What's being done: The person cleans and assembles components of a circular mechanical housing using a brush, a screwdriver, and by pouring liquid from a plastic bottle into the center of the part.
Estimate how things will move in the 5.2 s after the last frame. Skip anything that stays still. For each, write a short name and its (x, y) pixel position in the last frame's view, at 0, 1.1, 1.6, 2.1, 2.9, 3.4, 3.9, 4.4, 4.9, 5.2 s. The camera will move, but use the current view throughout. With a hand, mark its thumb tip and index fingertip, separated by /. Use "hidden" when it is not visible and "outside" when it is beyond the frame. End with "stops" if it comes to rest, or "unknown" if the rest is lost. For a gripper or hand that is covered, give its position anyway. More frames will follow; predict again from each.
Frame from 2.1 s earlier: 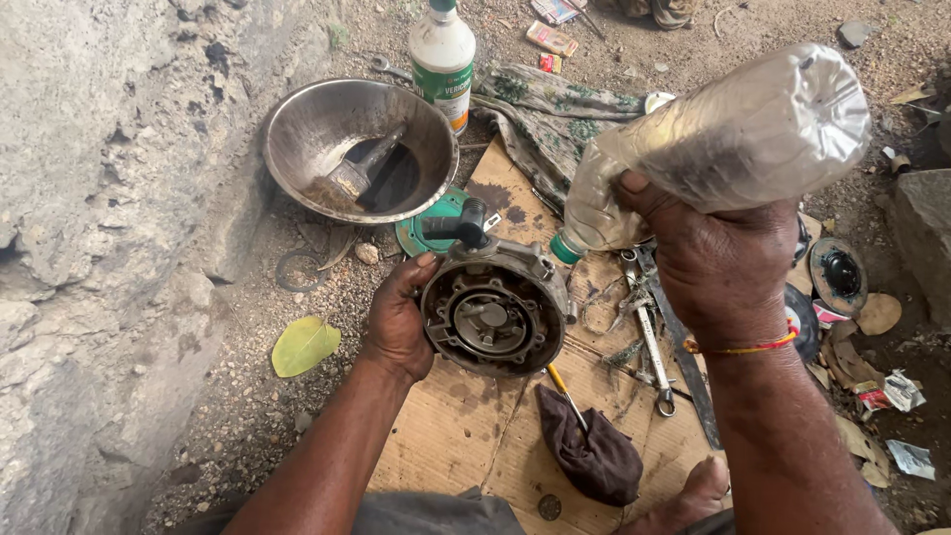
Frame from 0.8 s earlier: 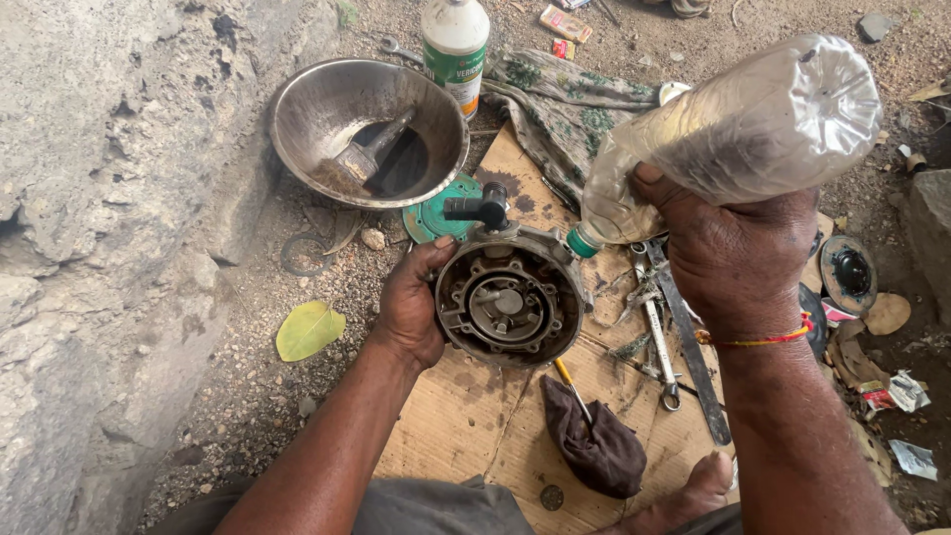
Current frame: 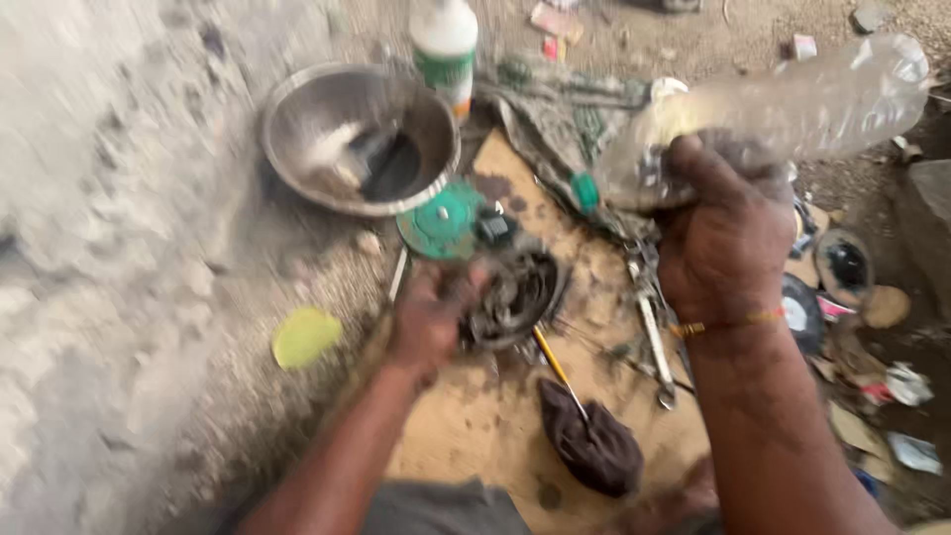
round metal housing: (510, 297) (508, 303) (514, 302) (512, 313) (517, 312) (520, 316) (520, 316) (528, 327) stops
clear plastic bottle with green cap: (765, 122) (683, 163) (686, 156) (688, 160) (665, 157) (667, 156) (662, 155) (639, 158) (605, 172) (600, 174)
left hand: (476, 279)/(474, 278) (484, 273)/(489, 274) (487, 272)/(487, 277) (513, 289)/(501, 283) (520, 293)/(506, 280) (516, 292)/(509, 284) (516, 289)/(513, 283) (494, 273)/(505, 304) (494, 277)/(506, 294) (491, 276)/(504, 290)
right hand: (688, 150)/(714, 151) (656, 171)/(631, 142) (680, 158)/(639, 150) (649, 158)/(649, 154) (615, 166)/(633, 158) (615, 166)/(635, 157) (610, 168)/(634, 156) (575, 188)/(601, 159) (545, 202)/(566, 172) (541, 206)/(561, 179)

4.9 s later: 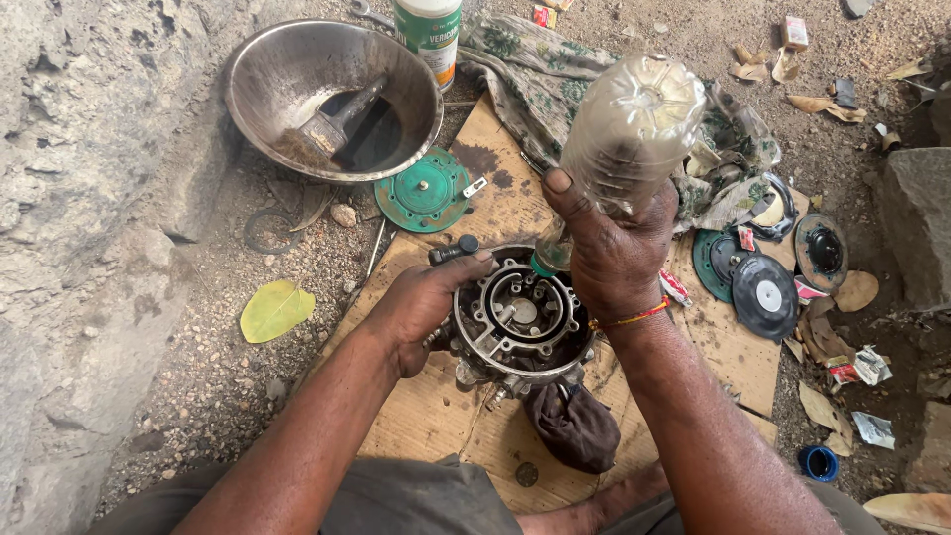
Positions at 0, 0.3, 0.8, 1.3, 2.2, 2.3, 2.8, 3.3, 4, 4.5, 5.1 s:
round metal housing: (522, 318) (522, 317) (525, 317) (525, 318) (506, 294) (494, 289) (504, 285) (484, 297) (486, 291) (481, 303) (534, 326)
clear plastic bottle with green cap: (624, 149) (617, 152) (615, 154) (615, 155) (647, 156) (623, 173) (683, 163) (665, 170) (679, 180) (659, 166) (732, 263)
left hand: (487, 259)/(498, 277) (483, 259)/(496, 273) (481, 261)/(494, 277) (483, 260)/(495, 276) (467, 245)/(479, 252) (463, 243)/(476, 250) (458, 243)/(475, 250) (459, 244)/(469, 258) (455, 243)/(464, 251) (489, 276)/(479, 258) (501, 340)/(513, 279)
right hand: (554, 180)/(578, 146) (548, 184)/(572, 154) (546, 187)/(575, 151) (548, 188)/(574, 155) (557, 196)/(610, 147) (526, 217)/(570, 177) (558, 217)/(598, 174) (563, 202)/(606, 169) (560, 204)/(601, 178) (642, 143)/(614, 149) (715, 271)/(741, 250)

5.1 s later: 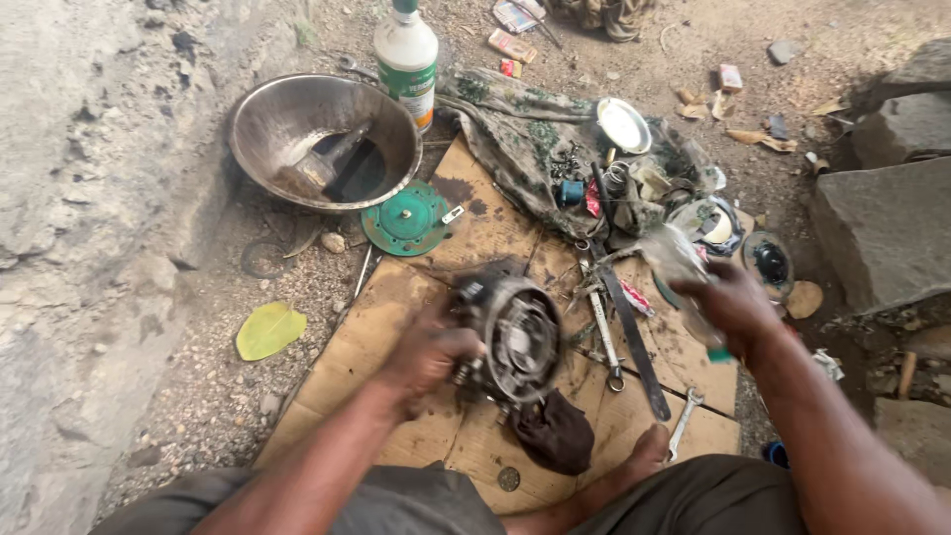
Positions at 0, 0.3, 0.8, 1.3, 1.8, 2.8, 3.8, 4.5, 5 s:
round metal housing: (511, 339) (531, 351) (481, 265) (479, 319) (488, 323) (475, 327) stops
clear plastic bottle with green cap: (684, 279) (703, 305) (673, 311) (673, 311) (673, 299) (800, 340) stops
dark brown rag: (554, 434) (554, 434) (554, 434) (566, 458) (577, 383) (577, 383) (553, 410) (543, 390) (469, 370)
left hand: (482, 351)/(492, 300) (496, 348)/(495, 331) (447, 309)/(447, 240) (439, 327)/(444, 302) (444, 328)/(422, 319) (446, 320)/(424, 286) (481, 381)/(472, 356) (520, 385)/(552, 386) (474, 361)/(478, 351)
right hand: (672, 288)/(695, 269) (679, 309)/(707, 282) (577, 388)/(582, 365) (532, 419)/(544, 413) (678, 268)/(706, 301) (804, 366)/(803, 335) (577, 380)/(573, 354) (564, 348)/(538, 348) (575, 384)/(595, 341)

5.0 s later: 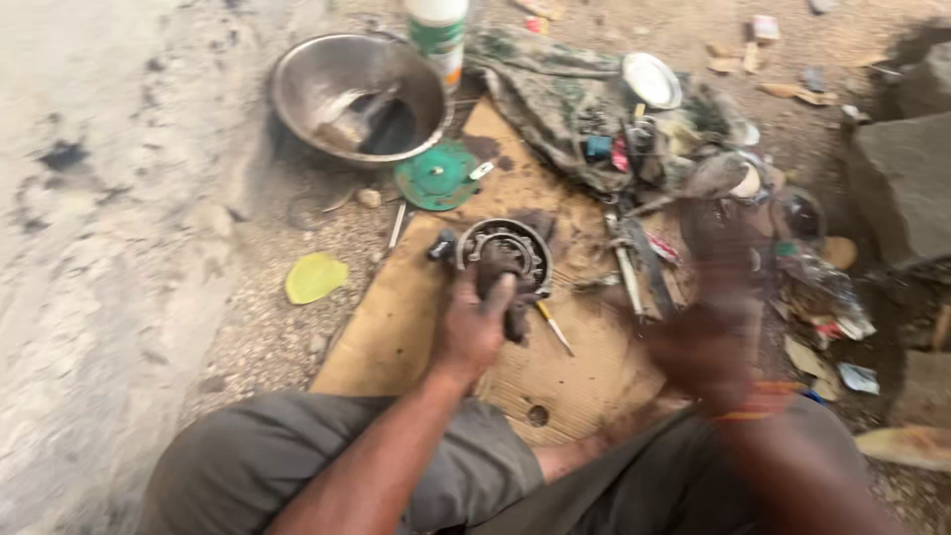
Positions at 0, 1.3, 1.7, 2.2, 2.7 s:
dark brown rag: (502, 285) (569, 303) (643, 296) (572, 241) (507, 274)
left hand: (507, 280)/(510, 272) (533, 284)/(576, 270) (577, 332)/(596, 298) (484, 321)/(435, 219) (470, 299)/(441, 226)
right hand: (604, 296)/(624, 259) (576, 337)/(578, 251) (701, 250)/(665, 259) (580, 219)/(571, 199) (510, 319)/(483, 308)

